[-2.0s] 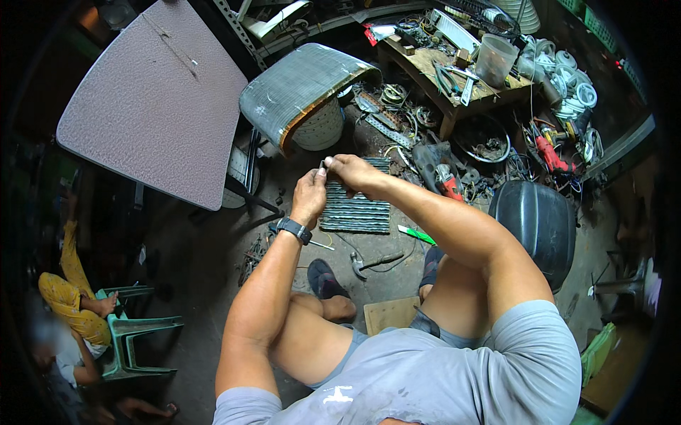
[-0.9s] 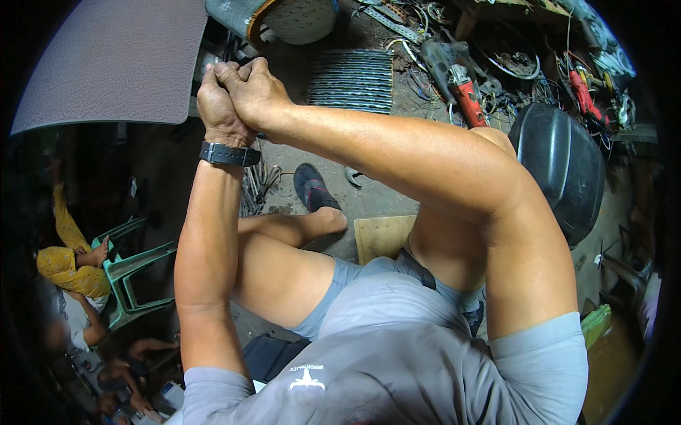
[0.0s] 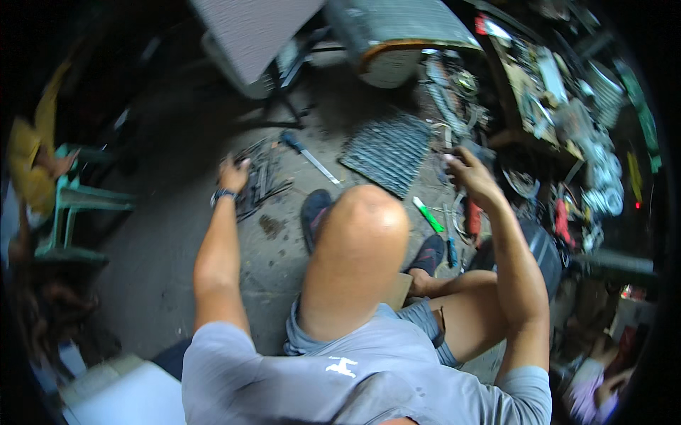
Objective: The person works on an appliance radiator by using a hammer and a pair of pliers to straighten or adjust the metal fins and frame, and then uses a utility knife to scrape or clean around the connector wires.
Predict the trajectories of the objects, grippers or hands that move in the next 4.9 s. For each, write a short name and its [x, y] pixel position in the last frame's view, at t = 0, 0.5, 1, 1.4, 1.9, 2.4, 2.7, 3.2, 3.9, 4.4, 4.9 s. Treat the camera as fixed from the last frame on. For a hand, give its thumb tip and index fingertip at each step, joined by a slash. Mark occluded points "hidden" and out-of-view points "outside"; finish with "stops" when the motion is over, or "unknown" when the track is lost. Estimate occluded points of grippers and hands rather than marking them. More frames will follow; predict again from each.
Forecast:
square finned metal radiator: [387, 153] [387, 153] [393, 147] [412, 136] [451, 135] [443, 156] [420, 167] [409, 176] [403, 168] stops
left hand: [243, 161]/[231, 153] [330, 169]/[324, 157] [347, 162]/[339, 162] [385, 147]/[377, 146] [427, 151]/[420, 140] [363, 145]/[351, 131] [370, 154]/[365, 156] [370, 174]/[363, 171] [363, 172]/[357, 168] [364, 232]/[374, 219] [365, 222]/[368, 213]
right hand: [443, 157]/[443, 157] [407, 210]/[419, 202] [400, 192]/[418, 197] [409, 203]/[428, 188] [452, 174]/[465, 163] [486, 174]/[483, 170] [467, 170]/[465, 168] [444, 170]/[446, 172] [434, 166]/[439, 165] [433, 219]/[440, 213] [436, 223]/[436, 219]

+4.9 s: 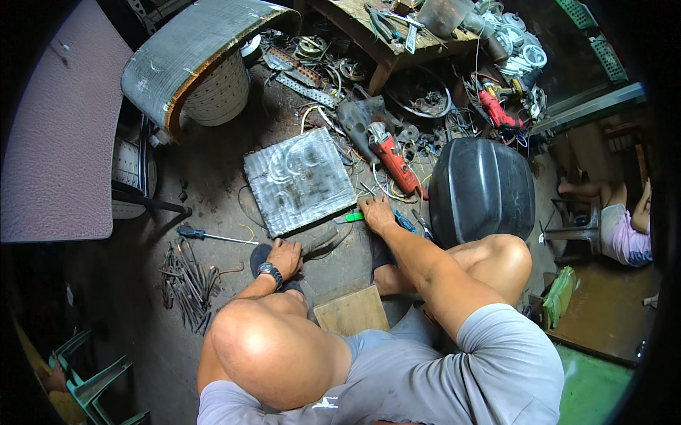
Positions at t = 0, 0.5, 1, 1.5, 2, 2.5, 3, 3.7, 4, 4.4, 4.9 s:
green utility knife: [352, 217] [360, 212] [404, 207] [432, 176] [392, 176] [369, 215] [379, 208] [386, 191] [348, 137] [337, 133] [336, 133]
claw hammer: [316, 243] [210, 230] hidden hidden hidden hidden hidden hidden hidden hidden hidden
left hand: [301, 259]/[297, 250] [227, 250]/[218, 245] [271, 297]/[265, 296] [250, 286]/[246, 283] [272, 272]/[268, 271] [314, 169]/[314, 145] [315, 169]/[314, 146] [306, 170]/[304, 153] [326, 162]/[323, 150] [333, 151]/[328, 142] [332, 148]/[326, 143]
right hand: [368, 209]/[366, 204] [369, 214]/[363, 205] [385, 195]/[380, 195] [398, 167]/[402, 161] [370, 188]/[379, 180] [358, 236]/[370, 226] [372, 226]/[377, 220] [370, 210]/[383, 201] [348, 159]/[353, 160] [334, 154]/[340, 152] [334, 157]/[338, 153]

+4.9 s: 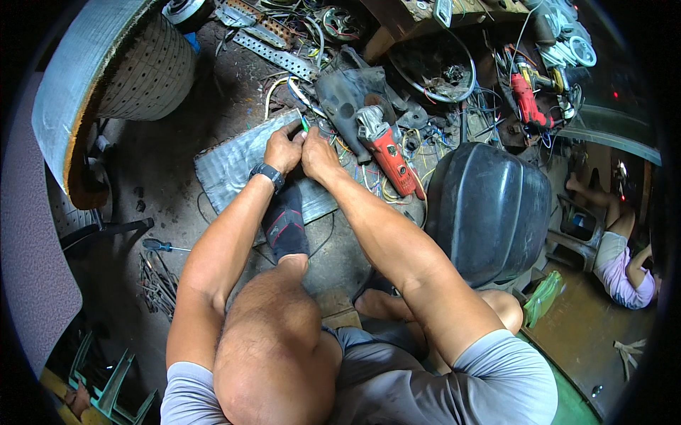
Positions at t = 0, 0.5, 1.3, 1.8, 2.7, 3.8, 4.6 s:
green utility knife: [305, 125] [301, 124] [306, 131] [307, 134] [305, 124] [316, 136] [306, 126]
left hand: [305, 132]/[297, 122] [302, 130]/[299, 127] [306, 137]/[302, 132] [307, 142]/[302, 135] [305, 127]/[300, 123] [315, 133]/[308, 116] [305, 131]/[298, 121]

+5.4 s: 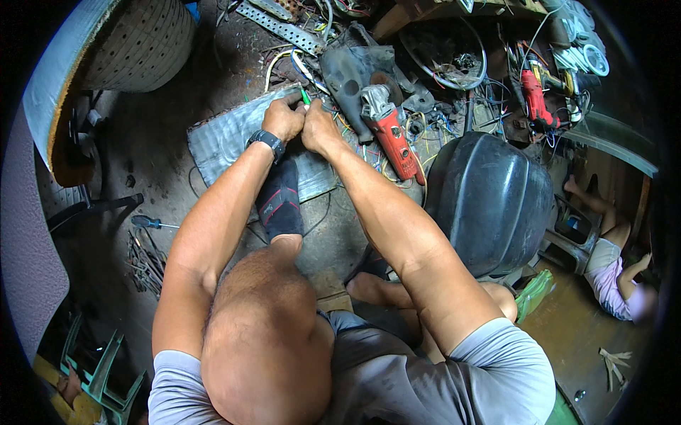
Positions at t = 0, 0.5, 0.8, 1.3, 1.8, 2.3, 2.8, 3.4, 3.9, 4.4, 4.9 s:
green utility knife: [305, 98] [310, 101] [309, 102] [311, 114] [311, 117] [312, 119] [308, 127] [308, 117] [322, 133] stops
left hand: [306, 106]/[301, 99] [308, 111]/[305, 102] [309, 114]/[305, 106] [309, 120]/[304, 111] [312, 123]/[307, 115] [313, 127]/[307, 120] [304, 135]/[300, 125] [310, 124]/[303, 114] [318, 123]/[310, 123] stops
right hand: [307, 120]/[318, 110] [312, 127]/[320, 112] [313, 130]/[321, 118] [314, 135]/[321, 122] [315, 140]/[322, 126] [316, 143]/[324, 132] [312, 146]/[318, 133] [305, 138]/[311, 122] [318, 147]/[326, 138] [314, 152]/[324, 138] [314, 154]/[326, 140]

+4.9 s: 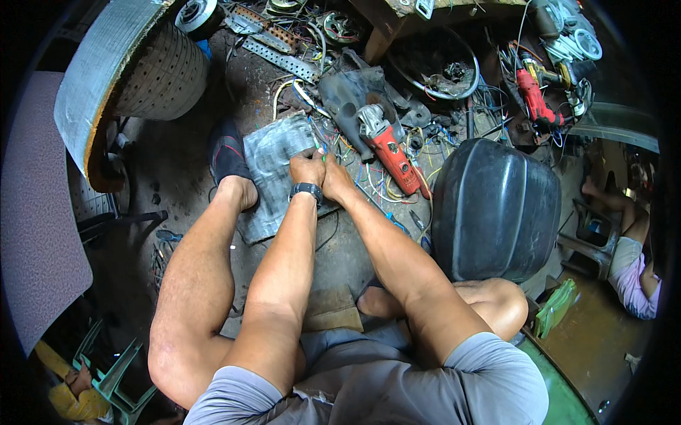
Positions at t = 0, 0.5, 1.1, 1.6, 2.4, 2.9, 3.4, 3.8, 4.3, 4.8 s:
green utility knife: [323, 157] [324, 160] [326, 164] [329, 167] [329, 171] [328, 170] [328, 174] [330, 177] [332, 182] [332, 183]
left hand: [321, 150]/[314, 152] [322, 153]/[315, 155] [322, 157]/[316, 159] [325, 161]/[318, 163] [326, 165]/[319, 168] [328, 167]/[319, 170] [328, 173]/[320, 174] [330, 174]/[322, 176] [331, 177]/[322, 180] [331, 179]/[323, 181]
right hand: [319, 176]/[330, 162] [318, 178]/[329, 164] [318, 183]/[332, 164] [320, 186]/[333, 169] [321, 192]/[334, 176] [321, 193]/[334, 177] [323, 198]/[336, 181] [326, 199]/[337, 185] [329, 203]/[339, 190] [332, 204]/[340, 192]

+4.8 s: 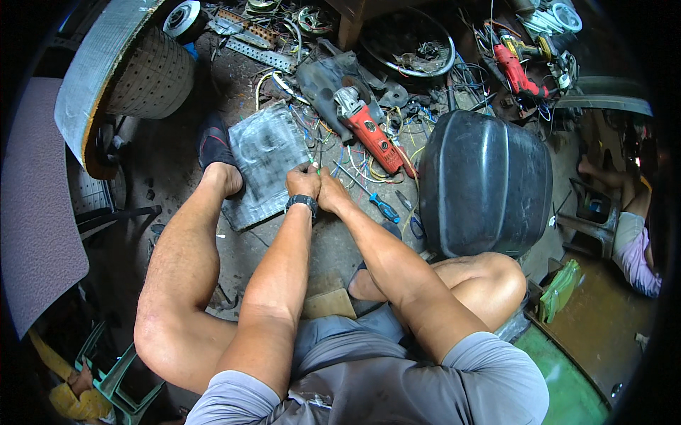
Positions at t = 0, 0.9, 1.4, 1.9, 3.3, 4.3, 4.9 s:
green utility knife: [317, 168] [319, 173] [320, 177] [322, 182] [329, 192] [341, 216] [328, 184]
left hand: [315, 164]/[309, 167] [319, 171]/[311, 173] [318, 173]/[311, 175] [320, 179]/[313, 181] [329, 191]/[322, 191] [344, 213]/[337, 214] [324, 173]/[314, 169]
right hand: [317, 188]/[325, 176] [320, 194]/[326, 183] [315, 197]/[326, 185] [318, 202]/[329, 188] [326, 216]/[336, 199] [345, 234]/[350, 218] [324, 197]/[331, 189]

